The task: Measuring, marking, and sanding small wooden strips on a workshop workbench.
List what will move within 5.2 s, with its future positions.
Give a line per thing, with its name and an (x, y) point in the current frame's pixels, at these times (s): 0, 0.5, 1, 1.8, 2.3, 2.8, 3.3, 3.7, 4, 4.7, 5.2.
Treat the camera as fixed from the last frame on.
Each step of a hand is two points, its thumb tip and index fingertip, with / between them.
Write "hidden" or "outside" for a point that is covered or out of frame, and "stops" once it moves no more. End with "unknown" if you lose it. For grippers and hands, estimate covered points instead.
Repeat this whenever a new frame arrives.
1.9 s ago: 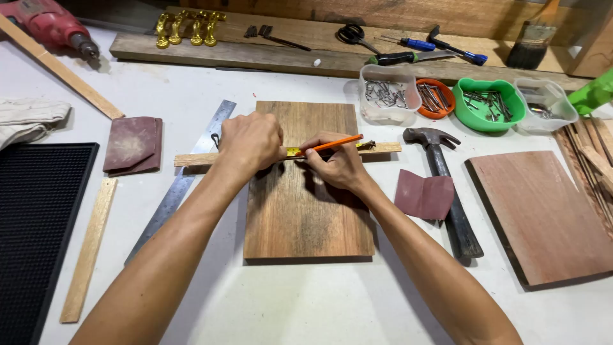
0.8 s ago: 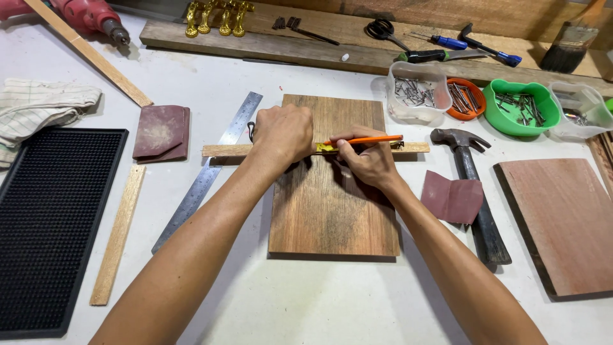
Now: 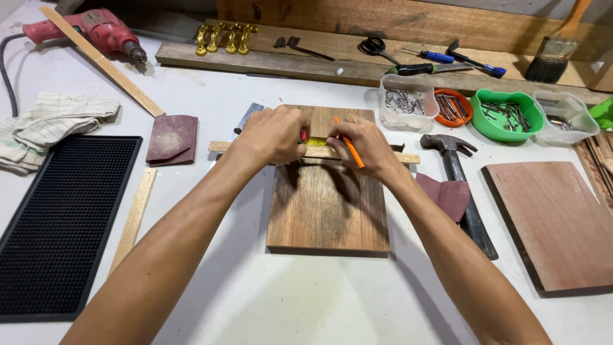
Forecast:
orange pencil: (350, 145) (356, 167) (347, 175) (338, 189) (340, 187) (326, 195) stops
tape measure: (299, 136) (294, 153) (294, 166) (309, 180) (304, 185) (302, 190) (293, 180) stops
steel ruler: (245, 120) (245, 120) (245, 120) (245, 120) (245, 120) (245, 120) (245, 120) (202, 165) (201, 163) (152, 137) (242, 113)
left hand: (299, 153)/(297, 143) (301, 161)/(303, 156) (303, 174)/(305, 164) (320, 188)/(308, 171) (323, 181)/(307, 171) (318, 174)/(305, 168) (215, 165)/(197, 154) (205, 182)/(190, 173) (207, 179)/(189, 167) (151, 151)/(151, 147) (237, 126)/(237, 125)
right hand: (331, 143)/(333, 141) (330, 162)/(345, 160) (323, 166)/(333, 161) (323, 177)/(321, 164) (334, 177)/(329, 162) (343, 177)/(334, 162) (239, 148)/(231, 136) (220, 159)/(202, 152) (214, 159)/(204, 150) (166, 130)/(139, 119) (261, 113)/(224, 96)

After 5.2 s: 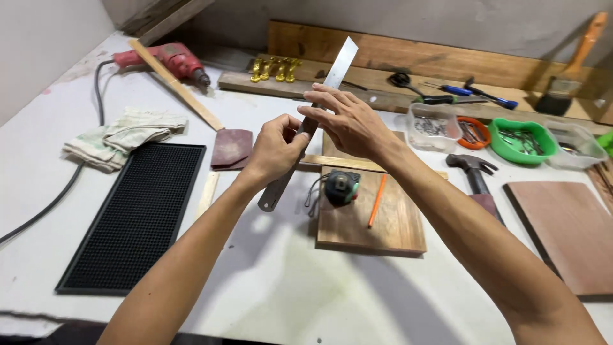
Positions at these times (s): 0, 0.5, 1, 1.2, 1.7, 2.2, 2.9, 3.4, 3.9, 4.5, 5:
orange pencil: (377, 200) (377, 200) (377, 200) (377, 200) (377, 200) (377, 200) (377, 200) (386, 201) (390, 203) (426, 154) (432, 158)
steel ruler: (309, 125) (409, 151) (410, 181) (409, 186) (404, 193) (394, 190) (382, 188) (385, 189) (386, 190) (385, 191) (401, 184)
thin wooden strip: (350, 164) (350, 164) (350, 164) (350, 164) (353, 161) (342, 158) (328, 161) stops
left hand: (307, 133)/(305, 134) (410, 149)/(405, 153) (413, 176)/(406, 174) (417, 179)/(405, 180) (404, 175)/(396, 167) (407, 179)/(398, 167) (380, 172)/(380, 158) (366, 169)/(368, 171) (368, 166)/(368, 169) (386, 209)/(383, 158) (402, 208)/(400, 156)
right hand: (325, 125)/(301, 110) (424, 152)/(413, 129) (418, 176)/(413, 155) (418, 180)/(410, 161) (428, 176)/(426, 163) (430, 172)/(427, 163) (408, 177)/(407, 166) (374, 184)/(386, 182) (376, 181)/(385, 174) (418, 166)/(421, 161) (418, 169)/(416, 165)

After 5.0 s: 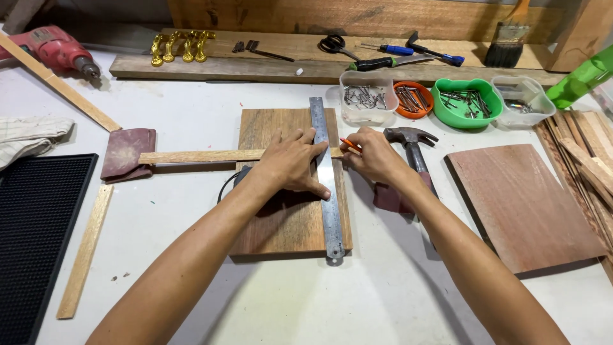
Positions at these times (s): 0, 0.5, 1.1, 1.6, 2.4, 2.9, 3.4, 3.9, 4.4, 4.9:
orange pencil: (351, 145) (351, 148) (353, 142) (360, 112) (363, 137) (363, 140) (352, 114) (365, 165) (366, 162) (367, 159)
left hand: (327, 205)/(324, 142) (326, 201)/(327, 140) (327, 203)/(327, 141) (327, 200)/(327, 138) (326, 201)/(327, 138) (325, 199)/(327, 137) (327, 200)/(328, 136) (326, 200)/(326, 138) (323, 175)/(327, 146) (337, 147)/(321, 145)
right hand: (346, 154)/(345, 149) (345, 160)/(346, 151) (350, 147)/(349, 143) (359, 123)/(349, 106) (336, 135)/(342, 142) (335, 138)/(343, 146) (341, 126)/(346, 135) (359, 169)/(374, 139) (331, 179)/(340, 164) (325, 195)/(340, 164)

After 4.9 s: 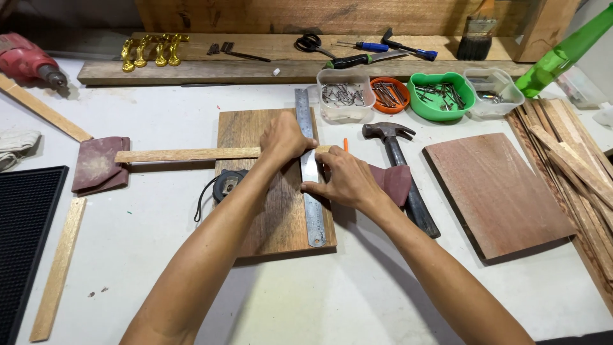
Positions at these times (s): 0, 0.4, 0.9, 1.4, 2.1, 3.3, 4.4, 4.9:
steel ruler: (308, 165) (312, 161) (313, 145) (167, 171) (89, 229) (98, 235) stops
thin wooden strip: (227, 153) (227, 153) (227, 153) (227, 153) (227, 153) (219, 156) (216, 140) (278, 144)
left hand: (314, 144)/(297, 143) (314, 134)/(308, 137) (317, 106)/(305, 98) (154, 127)/(146, 121) (68, 192)/(62, 190) (169, 163)/(159, 150) (195, 150)/(188, 131) (247, 126)/(247, 139)
right hand: (302, 191)/(317, 160) (308, 188)/(324, 145) (316, 183)/(325, 110) (177, 206)/(152, 130) (95, 260)/(75, 188) (194, 162)/(193, 144) (219, 155)/(227, 146) (266, 153)/(279, 143)

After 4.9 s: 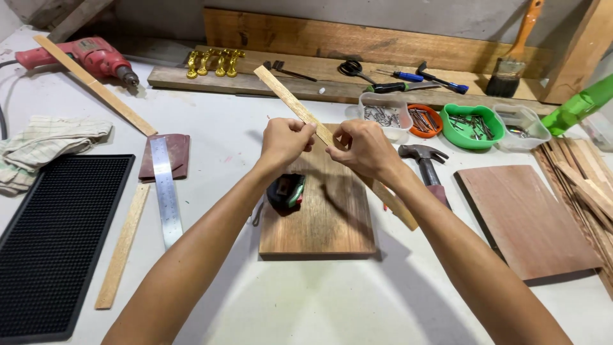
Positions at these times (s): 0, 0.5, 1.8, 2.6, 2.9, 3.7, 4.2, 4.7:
thin wooden strip: (333, 146) (353, 156) (362, 169) (303, 143) (292, 151) stops
left hand: (314, 125)/(312, 137) (347, 139)/(349, 139) (368, 161)/(368, 153) (301, 139)/(299, 135) (290, 148)/(287, 146) (289, 157)/(284, 155) (266, 153)/(262, 147) (181, 170)/(171, 158)
right hand: (330, 149)/(341, 142) (350, 151)/(355, 141) (395, 143)/(386, 131) (333, 152)/(338, 140) (321, 160)/(325, 151) (319, 159)/(326, 157) (309, 160)/(309, 143) (209, 174)/(196, 158)

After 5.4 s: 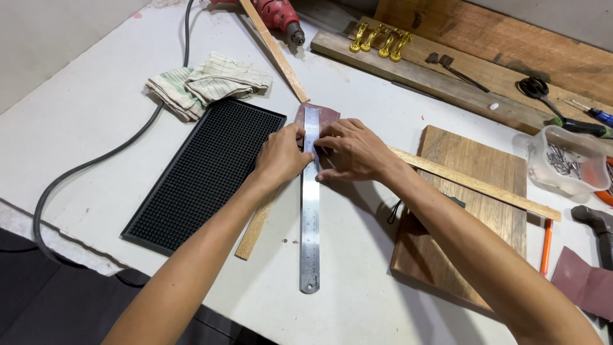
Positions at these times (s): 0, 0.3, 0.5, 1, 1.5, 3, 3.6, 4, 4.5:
orange pencil: (546, 247) (546, 247) (546, 247) (546, 247) (546, 247) (546, 247) (546, 247) (546, 247) (544, 264)
steel ruler: (310, 195) (311, 191) (309, 179) (328, 186) (411, 210) (462, 189) stops
left hand: (311, 157)/(303, 138) (311, 150)/(306, 138) (310, 135)/(311, 127) (355, 135)/(358, 125) (495, 205)/(489, 194) (519, 214)/(517, 203) (518, 215)/(515, 204) (517, 215)/(514, 205) (521, 213)/(519, 201)
right hand: (317, 184)/(317, 144) (316, 181)/(316, 140) (319, 170)/(318, 122) (368, 159)/(371, 121) (527, 212)/(538, 189) (577, 232)/(573, 215) (578, 231)/(570, 218) (586, 237)/(589, 226) (548, 255)/(564, 270)

